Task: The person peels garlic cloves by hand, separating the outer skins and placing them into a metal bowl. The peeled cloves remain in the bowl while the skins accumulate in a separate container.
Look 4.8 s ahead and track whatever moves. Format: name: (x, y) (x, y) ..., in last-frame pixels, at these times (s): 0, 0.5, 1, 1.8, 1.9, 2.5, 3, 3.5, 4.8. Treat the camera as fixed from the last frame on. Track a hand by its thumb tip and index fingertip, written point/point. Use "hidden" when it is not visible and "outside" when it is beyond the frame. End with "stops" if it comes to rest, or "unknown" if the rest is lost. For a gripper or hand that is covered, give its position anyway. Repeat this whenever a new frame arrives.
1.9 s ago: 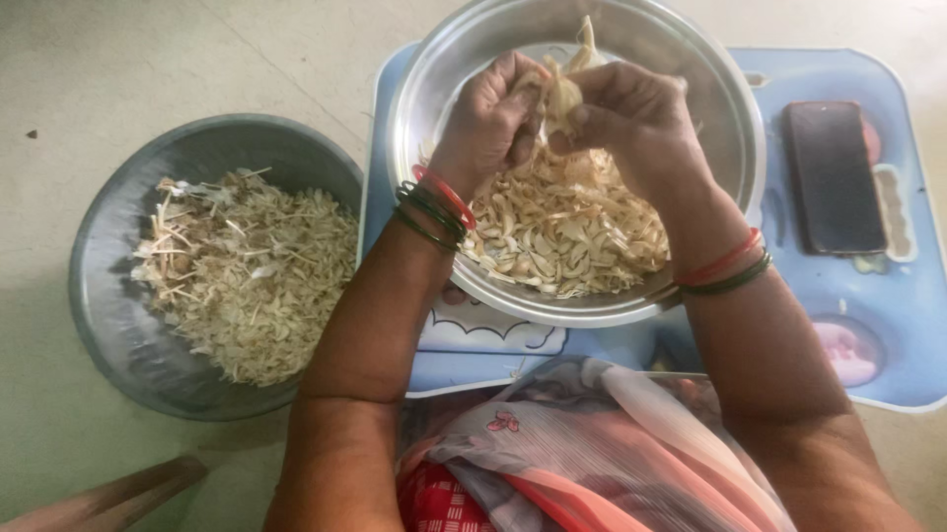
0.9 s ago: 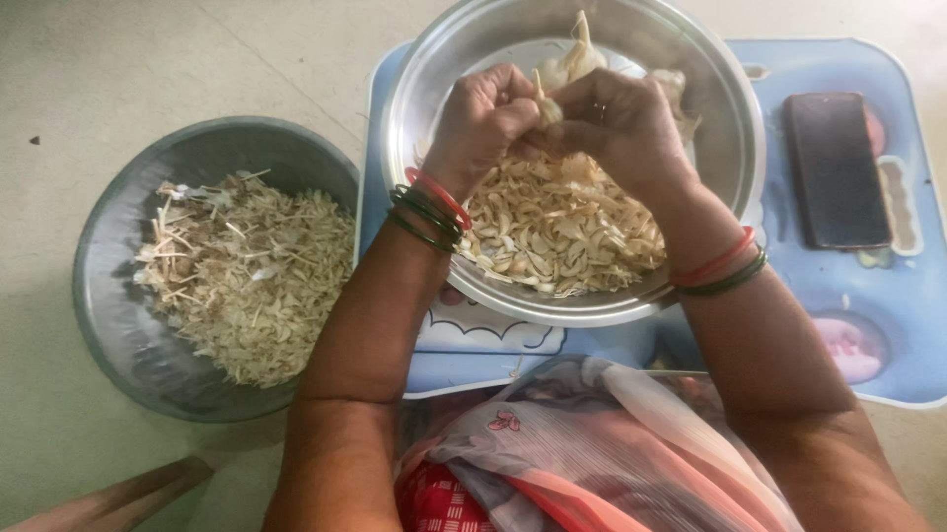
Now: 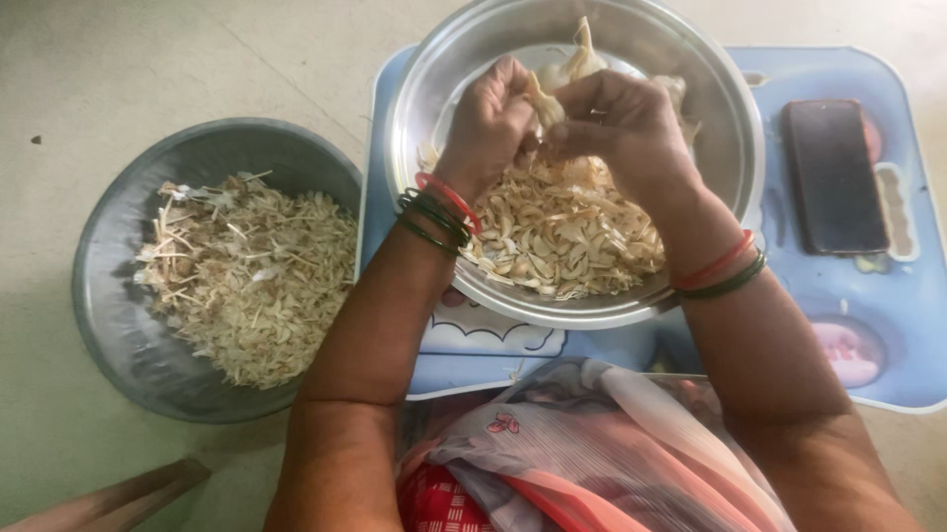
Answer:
partly peeled garlic head: (547, 109) (555, 103) (549, 102) (552, 100) (558, 98) (532, 82) (569, 103) stops
left hand: (523, 102)/(532, 96) (538, 110)/(544, 100) (547, 103)/(552, 100) (556, 101)/(555, 96) (557, 100)/(555, 97) (520, 84)/(538, 86) (561, 95)/(557, 109) (564, 96)/(555, 119) (559, 90)/(545, 116)
right hand: (556, 129)/(556, 105) (556, 128)/(563, 103) (553, 127)/(564, 99) (554, 118)/(575, 103) (555, 125)/(566, 105) (632, 82)/(625, 61) (568, 113)/(576, 102) (566, 118)/(573, 105) (549, 128)/(569, 117)

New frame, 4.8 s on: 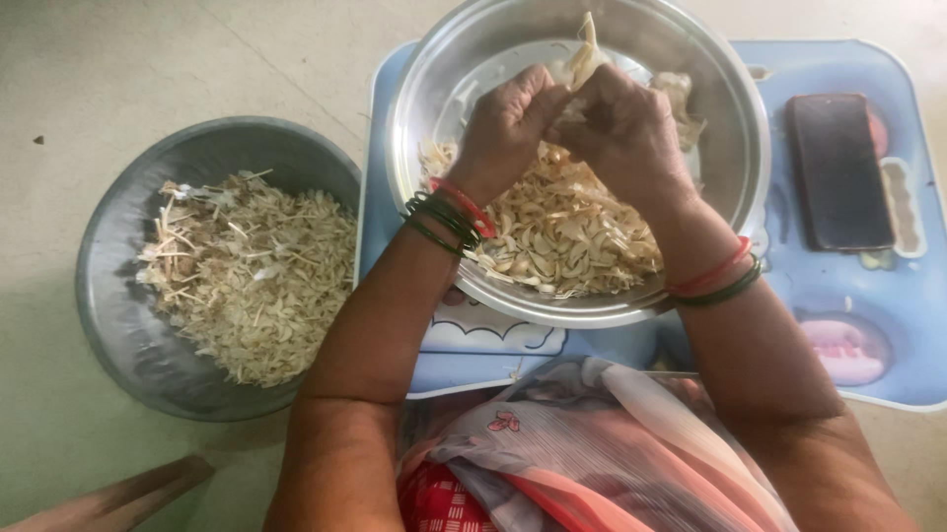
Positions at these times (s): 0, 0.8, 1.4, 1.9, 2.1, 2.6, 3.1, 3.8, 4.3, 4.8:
partly peeled garlic head: (571, 106) (559, 114) (595, 97) (575, 98) (569, 94) (562, 101) (565, 89) (561, 89) (532, 78) (570, 103)
left hand: (563, 87)/(548, 113) (551, 78)/(556, 97) (533, 83)/(548, 83) (548, 91)/(549, 68) (561, 95)/(560, 92) (532, 94)/(543, 101) (567, 94)/(561, 89) (562, 93)/(556, 101) (533, 71)/(526, 84) (564, 109)/(566, 114)
right hand: (553, 125)/(573, 114) (552, 128)/(571, 112) (592, 102)/(610, 75) (577, 116)/(589, 98) (566, 113)/(584, 96) (572, 108)/(580, 95) (561, 109)/(600, 85) (572, 103)/(572, 118) (586, 103)/(594, 105) (572, 113)/(574, 99)

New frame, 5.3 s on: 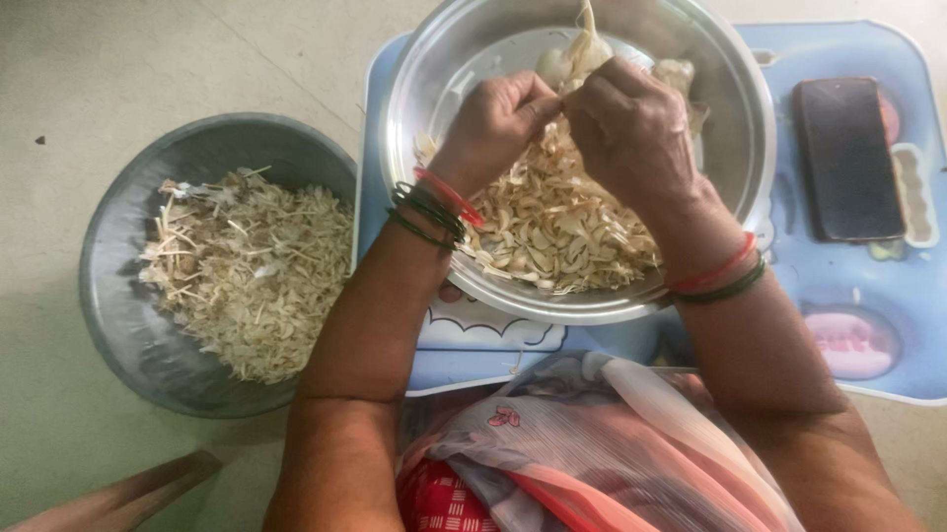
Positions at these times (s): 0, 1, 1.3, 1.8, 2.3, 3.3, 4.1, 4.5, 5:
partly peeled garlic head: (564, 103) (551, 84) hidden hidden hidden hidden hidden hidden hidden
pile of garlic cloves and skins: (559, 216) (559, 216) (559, 216) (559, 216) (559, 216) (579, 199) (588, 192) (575, 197) (598, 188)
left hand: (565, 96)/(552, 118) (531, 76)/(551, 57) (544, 67)/(566, 45) (550, 93)/(563, 74) (539, 76)/(546, 79) (504, 111)/(516, 118) (319, 223)/(283, 189) (551, 97)/(527, 52) (635, 145)/(630, 86)
right hand: (574, 95)/(582, 111) (597, 97)/(582, 88) (593, 89)/(587, 70) (578, 92)/(580, 36) (617, 79)/(597, 55) (570, 166)/(559, 161) (584, 201)/(581, 192) (585, 181)/(611, 138) (604, 192)/(647, 94)

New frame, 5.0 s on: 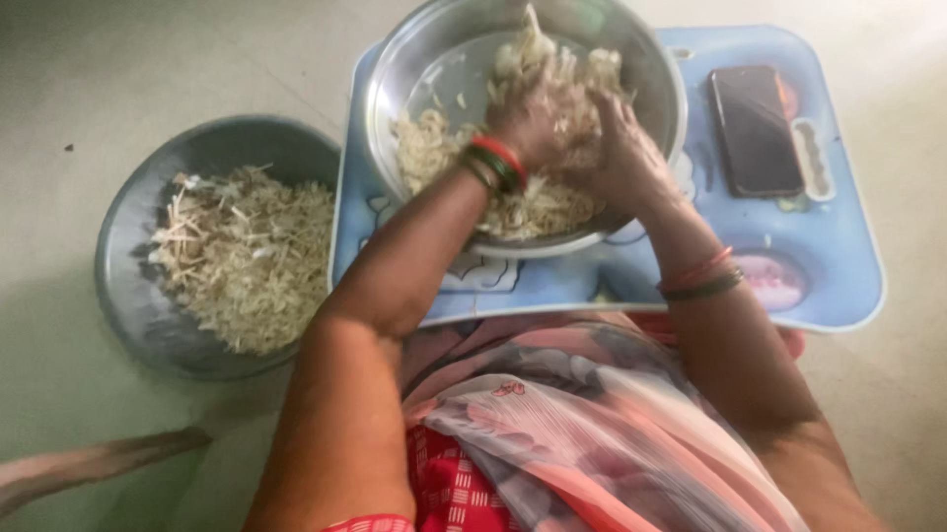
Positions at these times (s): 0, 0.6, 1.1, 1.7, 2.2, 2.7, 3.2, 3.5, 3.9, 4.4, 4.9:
steel bowl: (525, 115) (525, 115) (525, 115) (562, 97) (559, 117) (567, 126) (560, 86) (573, 77) (586, 81) (567, 86) (546, 108)
pile of garlic cloves and skins: (540, 166) (542, 178) (514, 154) (525, 175) (532, 168) (539, 167) (546, 150) (554, 127) (591, 128) (573, 139) (568, 168)
whole garlic bulb: (558, 76) (558, 76) (558, 76) (558, 76) (558, 76) (558, 76) (558, 76) (558, 76) (558, 76) (619, 54) (672, 35)
left hand: (588, 133)/(585, 78) (563, 134)/(545, 127) (500, 68)/(503, 63) (455, 43)/(464, 24) (458, 41)/(461, 32) (407, 66)/(397, 37) (439, 50)/(435, 4) (470, 55)/(470, 33) (486, 59)/(483, 37) (552, 72)/(541, 43) (591, 107)/(581, 98)
right hand: (557, 175)/(592, 84) (591, 160)/(584, 154) (514, 68)/(494, 38) (450, 117)/(454, 119) (501, 169)/(495, 111) (486, 162)/(465, 128) (505, 100)/(518, 95) (511, 61)/(524, 34) (467, 142)/(475, 107) (629, 61)/(630, 37) (645, 41)/(652, 19)

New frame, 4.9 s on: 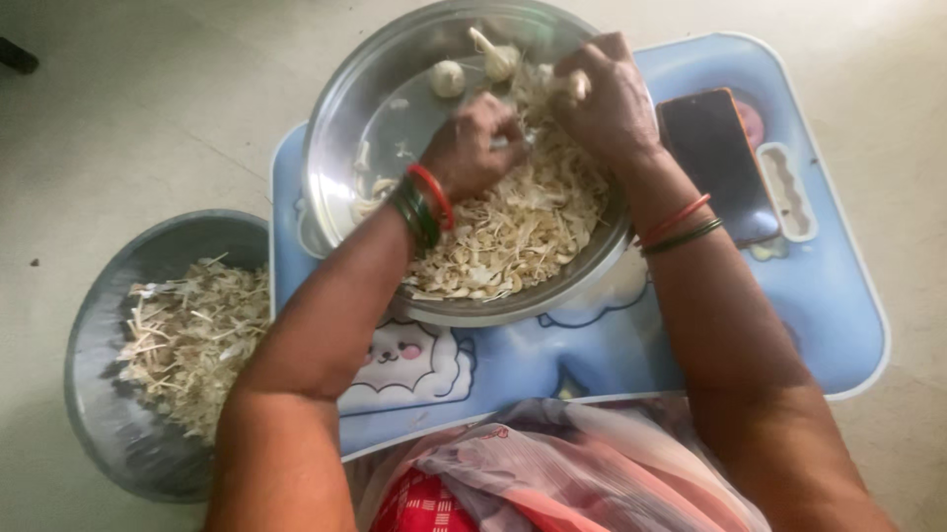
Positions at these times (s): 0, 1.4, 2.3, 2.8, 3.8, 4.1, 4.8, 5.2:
steel bowl: (481, 163) (481, 152) (487, 157) (478, 156) (498, 154) (496, 148) (521, 140) (518, 133)
pile of garlic cloves and skins: (511, 219) (463, 194) (490, 214) (496, 237) (461, 228) (496, 223) (492, 208) (514, 181)
whole garlic bulb: (574, 87) (549, 70) stops
left hand: (525, 154)/(516, 145) (591, 236)/(596, 188) (445, 165)/(445, 122) (541, 177)/(550, 147) (410, 100)/(415, 94) (424, 116)/(431, 105) (405, 90)/(412, 71) (409, 93)/(418, 84)
right hand: (560, 87)/(563, 67) (544, 136)/(543, 120) (567, 106)/(557, 100) (581, 95)/(564, 96) (446, 231)/(421, 168) (449, 203)/(434, 185) (409, 173)/(403, 121) (416, 178)/(421, 182)

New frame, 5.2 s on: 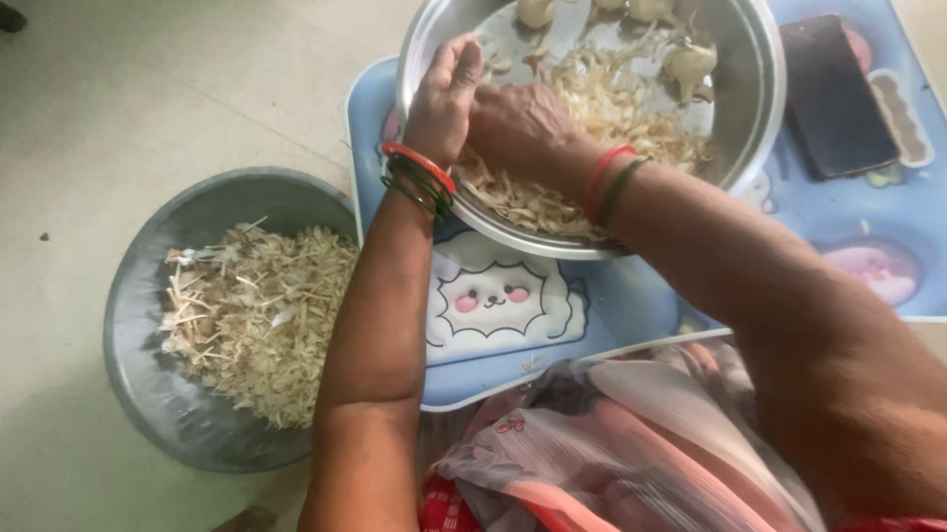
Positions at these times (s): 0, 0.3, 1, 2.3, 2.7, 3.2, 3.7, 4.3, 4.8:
steel bowl: (590, 89) (573, 95) (568, 87) (581, 96) (593, 88) (578, 94) (589, 101) (581, 110) (583, 96)
pile of garlic cloves and skins: (580, 145) (546, 174) (555, 155) (544, 167) (545, 166) (561, 164) (587, 139) (572, 160) (571, 143)
left hand: (472, 45)/(476, 38) (475, 57)/(477, 50) (489, 72)/(488, 65) (454, 48)/(466, 37) (416, 34)/(419, 7) (443, 43)/(459, 50) (467, 58)/(485, 68) (468, 59)/(482, 68) (474, 56)/(487, 70)
right hand: (473, 143)/(478, 147) (527, 103)/(525, 93) (502, 136)/(514, 138) (510, 105)/(552, 111) (439, 105)/(436, 80) (524, 157)/(497, 141) (480, 168)/(477, 161) (574, 131)/(570, 108) (554, 187)/(524, 169)

